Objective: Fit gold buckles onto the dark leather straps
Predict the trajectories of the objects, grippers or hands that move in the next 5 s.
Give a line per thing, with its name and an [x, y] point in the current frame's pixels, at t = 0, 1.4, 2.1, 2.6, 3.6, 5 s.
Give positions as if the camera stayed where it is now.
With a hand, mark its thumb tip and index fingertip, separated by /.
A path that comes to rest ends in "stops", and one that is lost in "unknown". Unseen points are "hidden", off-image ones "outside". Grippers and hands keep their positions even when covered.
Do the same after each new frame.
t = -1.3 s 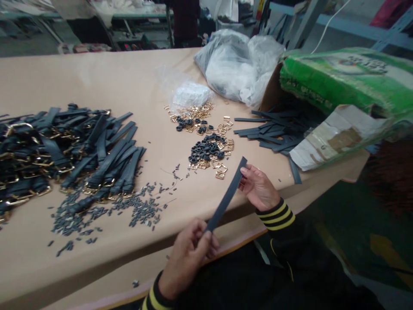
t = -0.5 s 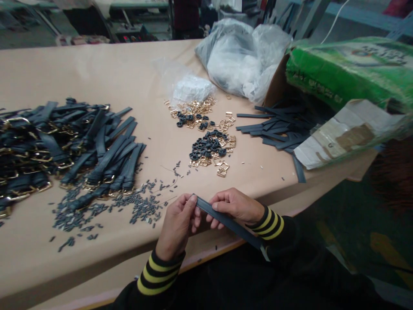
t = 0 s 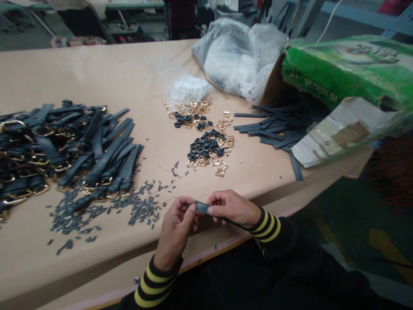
dark leather strap: [229, 221] [228, 202] [226, 198] [219, 202] [204, 201] [220, 188]
small dark keeper loop: hidden hidden [204, 194] [195, 203] hidden hidden
left hand: [197, 205]/[193, 205] [191, 156]/[193, 159] [207, 199]/[203, 194] [200, 201]/[196, 199] [214, 203]/[211, 212] [211, 193]/[203, 194]
right hand: [205, 213]/[208, 210] [210, 185]/[212, 190] [208, 199]/[211, 202] [210, 200]/[214, 209] [205, 197]/[205, 189] [209, 195]/[210, 197]

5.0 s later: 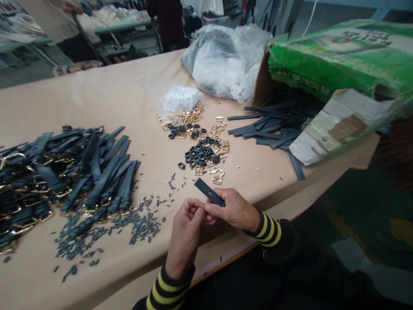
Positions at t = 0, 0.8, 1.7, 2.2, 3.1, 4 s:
dark leather strap: [217, 199] [213, 210] [211, 219] [212, 213] [195, 215] [197, 217]
gold buckle: [203, 207] [204, 217] [190, 211] [205, 212] [207, 231] [205, 219]
left hand: [207, 206]/[200, 207] [202, 220]/[209, 213] [188, 210]/[187, 213] [205, 210]/[202, 215] [203, 221]/[206, 224] [203, 220]/[202, 216]
right hand: [205, 208]/[207, 209] [212, 218]/[213, 216] [218, 220]/[214, 219] [212, 218]/[209, 212] [212, 231]/[203, 230] [207, 219]/[207, 220]

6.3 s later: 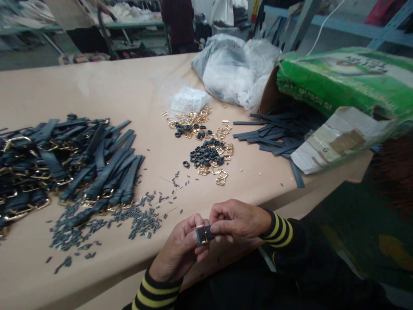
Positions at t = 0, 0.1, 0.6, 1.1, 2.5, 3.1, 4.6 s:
dark leather strap: [209, 232] [212, 234] [202, 212] [200, 195] [209, 195] [212, 194] [213, 195]
gold buckle: [202, 235] [199, 230] [189, 211] [177, 207] [187, 215] [188, 214] [194, 220]
small dark keeper loop: hidden hidden hidden [198, 196] [205, 201] [207, 203] [203, 215]
left hand: [203, 233]/[199, 235] [205, 232]/[198, 234] [200, 212]/[199, 218] [187, 205]/[187, 213] [199, 213]/[198, 220] [198, 213]/[199, 219] [204, 219]/[205, 221]
right hand: [209, 230]/[214, 231] [210, 232]/[212, 233] [200, 213]/[200, 213] [191, 164]/[192, 165] [205, 207]/[209, 208] [208, 215]/[202, 201] [207, 213]/[213, 224]

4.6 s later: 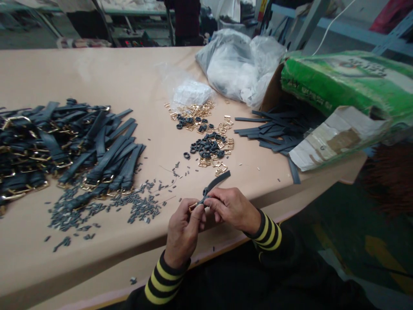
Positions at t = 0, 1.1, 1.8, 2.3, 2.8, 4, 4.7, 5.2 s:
dark leather strap: [212, 184] [219, 206] [209, 210] [207, 196] [105, 146] [114, 160] stops
dark leather strap: hidden hidden hidden hidden [268, 144] [225, 228] [230, 212] [229, 197]
small dark keeper loop: [202, 202] [215, 205] [211, 209] hidden hidden hidden hidden hidden
small dark keeper loop: [206, 191] [219, 205] [213, 209] hidden hidden hidden hidden hidden
right hand: [205, 201]/[211, 211] [224, 207]/[226, 208] [213, 212]/[221, 217] [203, 202]/[208, 202] [270, 138]/[268, 139] [204, 214]/[204, 214] [210, 198]/[212, 197] [211, 181]/[213, 187]

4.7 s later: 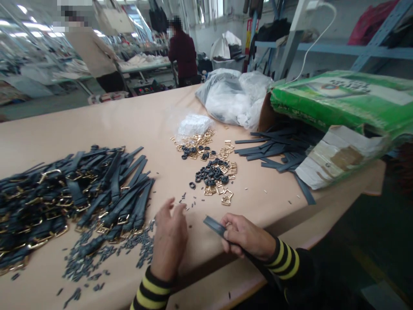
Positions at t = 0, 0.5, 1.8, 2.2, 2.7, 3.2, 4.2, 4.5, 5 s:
dark leather strap: [242, 250] [239, 231] [223, 232] [223, 226] [218, 230] [256, 208] [231, 232] [226, 239] [217, 236]
gold buckle: hidden hidden hidden hidden hidden [229, 198] [212, 222] [223, 236] [220, 238]
small dark keeper loop: [192, 185] [195, 187] [216, 227] [217, 222] hidden hidden hidden hidden hidden
left hand: [188, 215]/[192, 210] [196, 191]/[196, 192] [215, 231]/[212, 224] [218, 227]/[213, 225] [228, 232]/[226, 235] [225, 208]/[230, 201] [211, 223]/[209, 216] [222, 233]/[223, 234] [226, 237]/[219, 237]
right hand: [219, 234]/[221, 232] [219, 214]/[222, 219] [225, 229]/[229, 241] [223, 224]/[227, 236] [220, 225]/[218, 221] [248, 196]/[248, 206] [235, 232]/[222, 229] [231, 240]/[226, 239] [225, 241]/[218, 235]

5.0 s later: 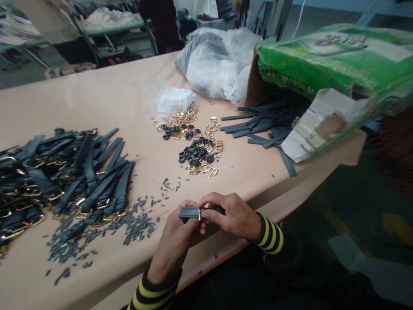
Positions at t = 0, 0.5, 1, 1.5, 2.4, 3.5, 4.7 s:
dark leather strap: [197, 212] [192, 214] [195, 215] [195, 213] [207, 225] [197, 191] [201, 196]
gold buckle: [199, 214] [200, 220] [202, 215] [205, 213] [194, 222] [168, 204] [172, 219]
small dark keeper loop: hidden hidden hidden hidden hidden [187, 198] [191, 207]
left hand: [205, 212]/[200, 213] [198, 214]/[203, 215] [199, 215]/[200, 220] [200, 212]/[201, 212] [204, 226]/[200, 230] [177, 199]/[181, 212] [183, 215]/[185, 221]
right hand: [203, 216]/[197, 211] [204, 217]/[199, 218] [207, 216]/[205, 218] [207, 216]/[209, 209] [204, 224]/[203, 216] [185, 156]/[186, 159] [202, 208]/[196, 208]

